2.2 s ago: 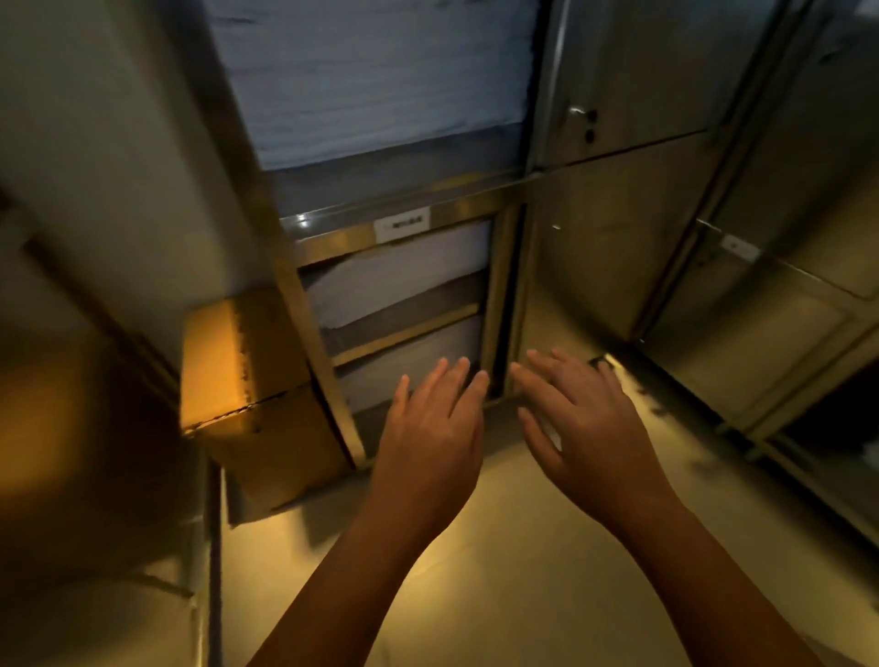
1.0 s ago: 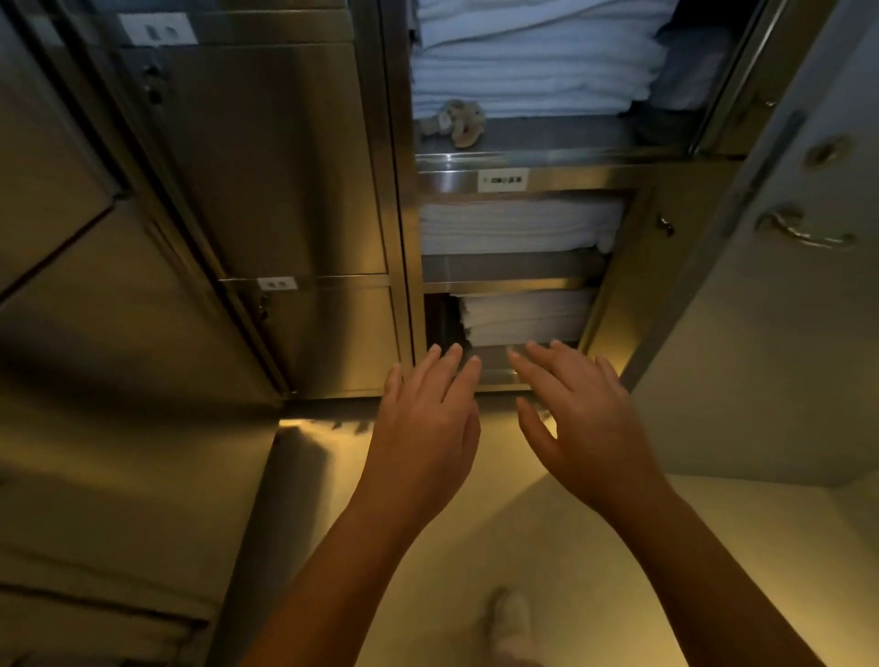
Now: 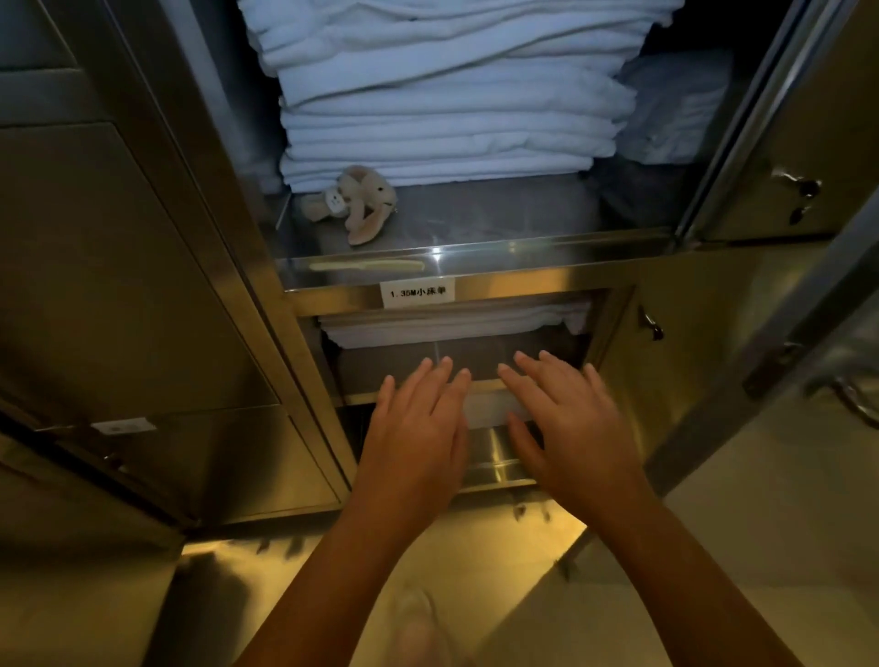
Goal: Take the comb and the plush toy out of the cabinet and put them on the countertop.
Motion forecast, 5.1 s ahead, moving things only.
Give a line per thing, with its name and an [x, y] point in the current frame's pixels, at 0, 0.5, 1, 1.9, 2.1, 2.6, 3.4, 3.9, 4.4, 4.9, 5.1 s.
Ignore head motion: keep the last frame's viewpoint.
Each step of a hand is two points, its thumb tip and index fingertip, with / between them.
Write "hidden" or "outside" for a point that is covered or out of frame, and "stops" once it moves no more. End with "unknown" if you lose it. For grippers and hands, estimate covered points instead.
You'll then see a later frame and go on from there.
cream plastic comb: [368, 265] [368, 265] [368, 265] [368, 265] [351, 270] [356, 282] [333, 222] [320, 213] [318, 212] [317, 204] [319, 203]
beige plush rabbit: [356, 202] [356, 202] [356, 202] [356, 202] [356, 202] [356, 202] [356, 202] [349, 202] [350, 209] [367, 207] [389, 209]
left hand: [456, 422]/[461, 372] [380, 297]/[385, 262] [398, 273]/[395, 240] [383, 307]/[386, 277] [385, 297]/[384, 258] [376, 307]/[384, 274] [348, 235]/[359, 212] [328, 217]/[339, 206] [331, 213]/[339, 204] [322, 207]/[336, 194] [324, 207]/[340, 192]
right hand: [514, 421]/[510, 372] [422, 284]/[417, 250] [411, 269]/[408, 238] [405, 273]/[401, 245] [407, 275]/[404, 246] [403, 271]/[400, 244] [394, 215]/[382, 188] [345, 203]/[333, 178] [347, 214]/[335, 191] [361, 210]/[352, 190] [384, 225]/[370, 189]

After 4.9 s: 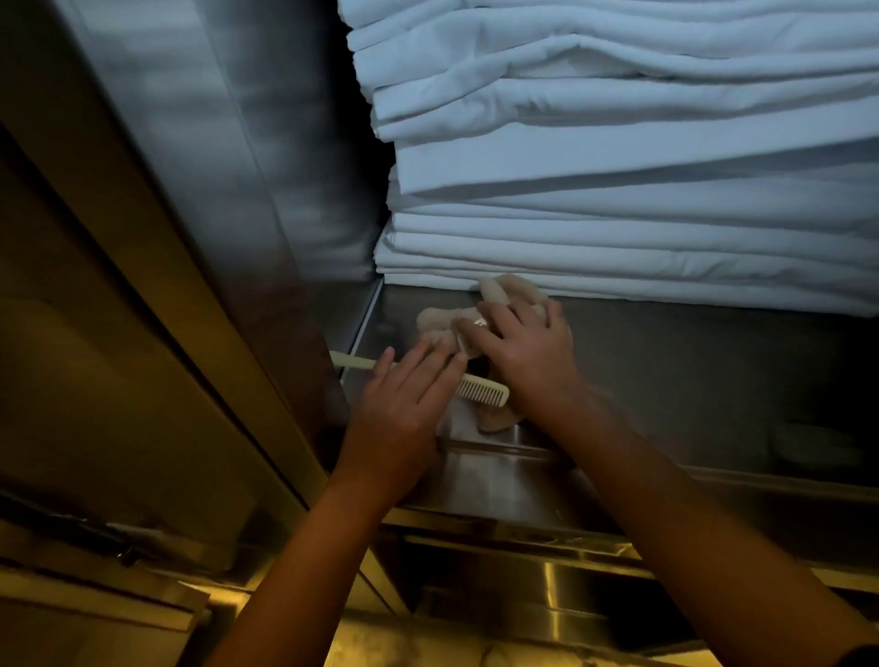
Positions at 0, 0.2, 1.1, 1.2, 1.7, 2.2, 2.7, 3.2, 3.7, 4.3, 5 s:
cream plastic comb: [419, 377] [423, 384] outside outside hidden hidden hidden hidden hidden hidden hidden
beige plush rabbit: [488, 331] [521, 346] [783, 597] outside hidden hidden hidden hidden hidden hidden hidden
left hand: [428, 388]/[452, 353] [430, 392]/[460, 355] [633, 603]/[680, 560] [674, 664]/[738, 628] unknown
right hand: [482, 356]/[474, 323] [516, 393]/[504, 334] outside/[780, 582] outside unknown

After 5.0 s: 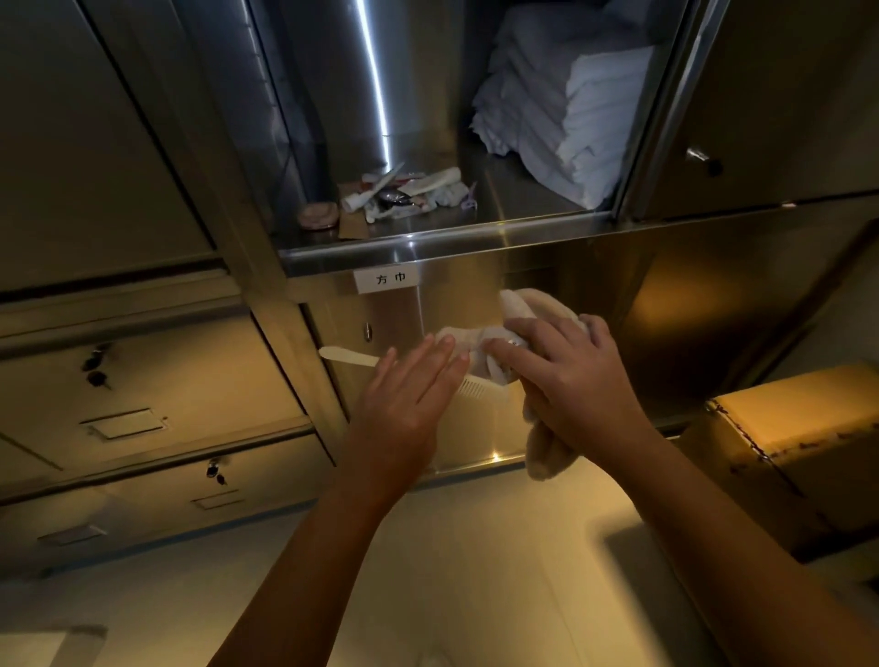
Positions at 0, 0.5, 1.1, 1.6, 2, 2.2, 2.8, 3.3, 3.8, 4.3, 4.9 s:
cream plastic comb: [415, 371] [410, 281] [435, 185] [445, 166] [449, 163] [453, 162] [468, 166] [463, 169] [470, 162] [475, 176] [475, 176]
beige plush rabbit: [522, 352] [493, 274] [500, 190] [500, 184] [507, 188] [515, 188] [530, 194] [527, 187] stops
left hand: [434, 388]/[454, 357] [425, 281]/[441, 264] [450, 181]/[458, 172] [459, 161]/[466, 156] [458, 158]/[470, 152] [461, 155]/[475, 153] [474, 169]/[491, 154] [471, 185]/[485, 156] [465, 184]/[477, 149] [456, 186]/[454, 165] [461, 187]/[456, 166]
right hand: [516, 383]/[499, 341] [489, 284]/[471, 249] [501, 182]/[486, 163] [490, 172]/[476, 165] [504, 178]/[486, 175] [513, 184]/[497, 176] [525, 181]/[522, 180] [498, 178]/[489, 155] [499, 170]/[496, 154] [477, 206]/[479, 194] [471, 191]/[481, 185]

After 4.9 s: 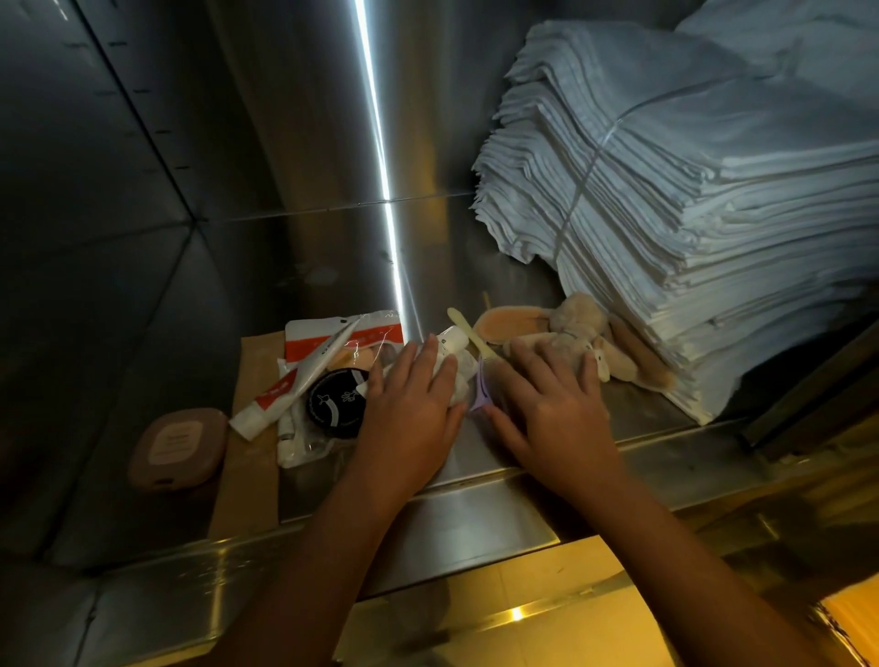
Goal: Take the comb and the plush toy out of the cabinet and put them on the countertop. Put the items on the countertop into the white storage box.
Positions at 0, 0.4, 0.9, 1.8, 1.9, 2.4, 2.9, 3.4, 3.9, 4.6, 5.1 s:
pink compact case: [179, 448] [179, 448] [179, 448] [179, 448] [179, 448] [179, 448] [179, 448] [179, 448] [179, 448] [184, 444] [188, 491]
red and white toothpaste tube: [293, 382] [293, 382] [293, 382] [293, 382] [293, 382] [293, 382] [293, 382] [293, 382] [293, 379] [283, 382] [269, 417]
left hand: [465, 386]/[454, 333] [493, 397]/[468, 343] [508, 397]/[480, 328] [482, 403]/[456, 340] [474, 414]/[449, 346] [408, 480]/[380, 413] [301, 495]/[274, 433] [242, 484]/[218, 424] [211, 451]/[198, 399] [222, 446]/[200, 397] [228, 491]/[196, 433]
right hand: [486, 404]/[499, 368] [507, 399]/[511, 359] [498, 395]/[500, 358] [499, 400]/[492, 366] [494, 410]/[487, 375] [432, 470]/[418, 421] [343, 480]/[324, 431] [287, 455]/[268, 411] [267, 424]/[247, 387] [236, 422]/[216, 402] [242, 459]/[218, 448]

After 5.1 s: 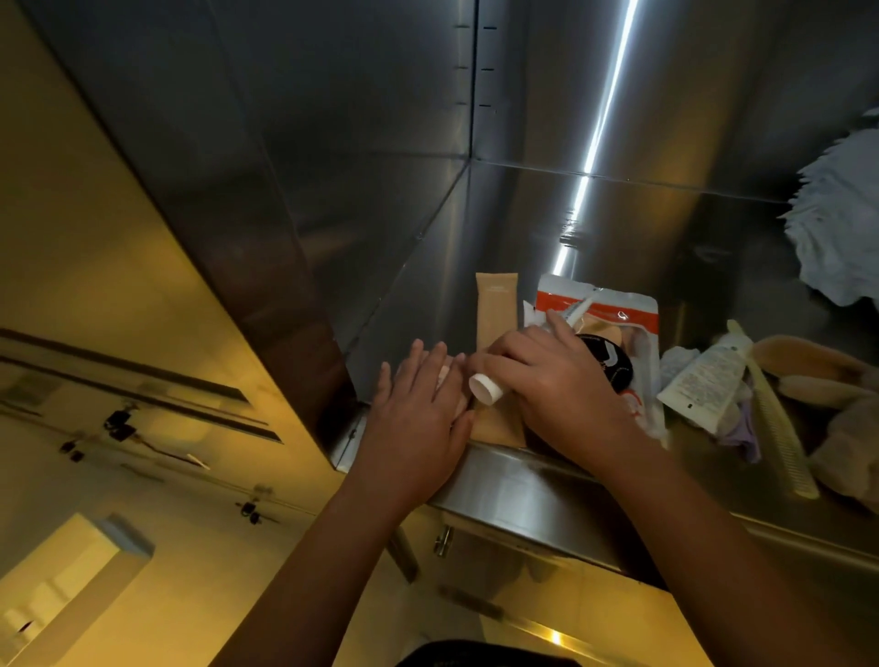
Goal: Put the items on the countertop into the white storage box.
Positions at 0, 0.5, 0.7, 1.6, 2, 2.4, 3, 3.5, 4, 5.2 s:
pink compact case: [438, 381] [442, 419] [444, 432] [248, 666] outside outside outside outside outside outside
red and white toothpaste tube: [530, 351] [554, 393] [570, 415] outside hidden hidden outside outside outside outside
left hand: [470, 397]/[460, 338] [464, 436]/[456, 364] [459, 475]/[451, 412] outside/[272, 579] outside outside outside outside outside outside
right hand: [492, 377]/[479, 358] [496, 422]/[483, 386] [503, 438]/[485, 399] [337, 627]/[299, 573] outside outside outside outside outside [52, 588]/[22, 599]

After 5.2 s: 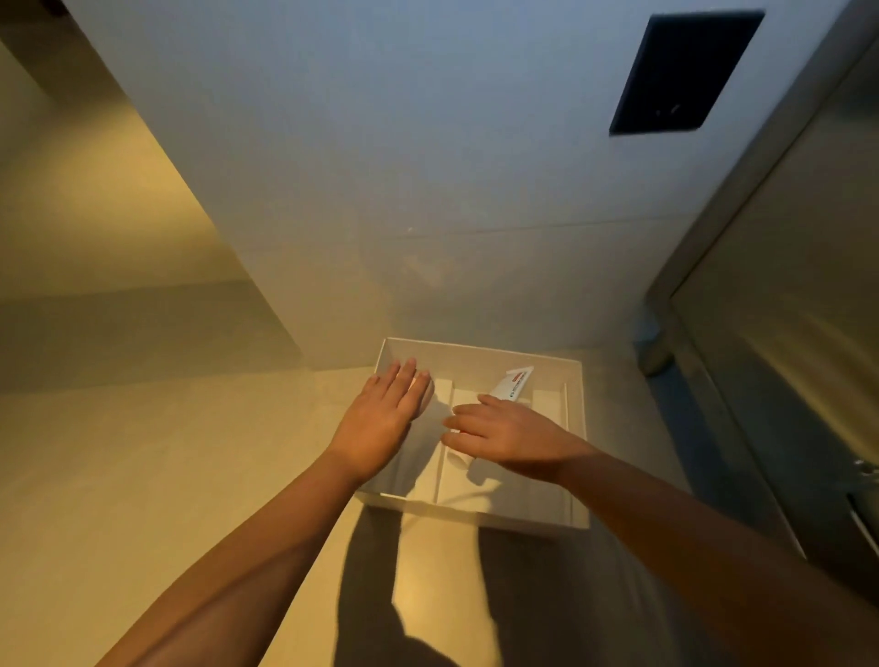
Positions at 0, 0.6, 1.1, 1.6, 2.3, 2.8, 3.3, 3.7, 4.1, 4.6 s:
pink compact case: [415, 393] [455, 414] [463, 421] [466, 431] [454, 402] stops
red and white toothpaste tube: [494, 411] [513, 446] [500, 431] [504, 457] stops
white storage box: [474, 437] [474, 437] [474, 437] [474, 437] [469, 439] [472, 421] [466, 399] stops
left hand: [406, 409]/[426, 363] [448, 423]/[467, 384] [461, 428]/[472, 391] [481, 447]/[483, 410] [465, 456]/[461, 418] [445, 472]/[439, 413] [444, 451]/[431, 388] [446, 447]/[432, 387] [447, 424]/[433, 372] [441, 232]/[408, 182]
right hand: [478, 465]/[447, 437] [491, 493]/[475, 470] [493, 466]/[472, 445] [520, 465]/[503, 430] [476, 514]/[473, 457] [487, 485]/[481, 417] [485, 453]/[482, 388] [484, 449]/[482, 386] [482, 429]/[479, 382] [547, 283]/[540, 211]

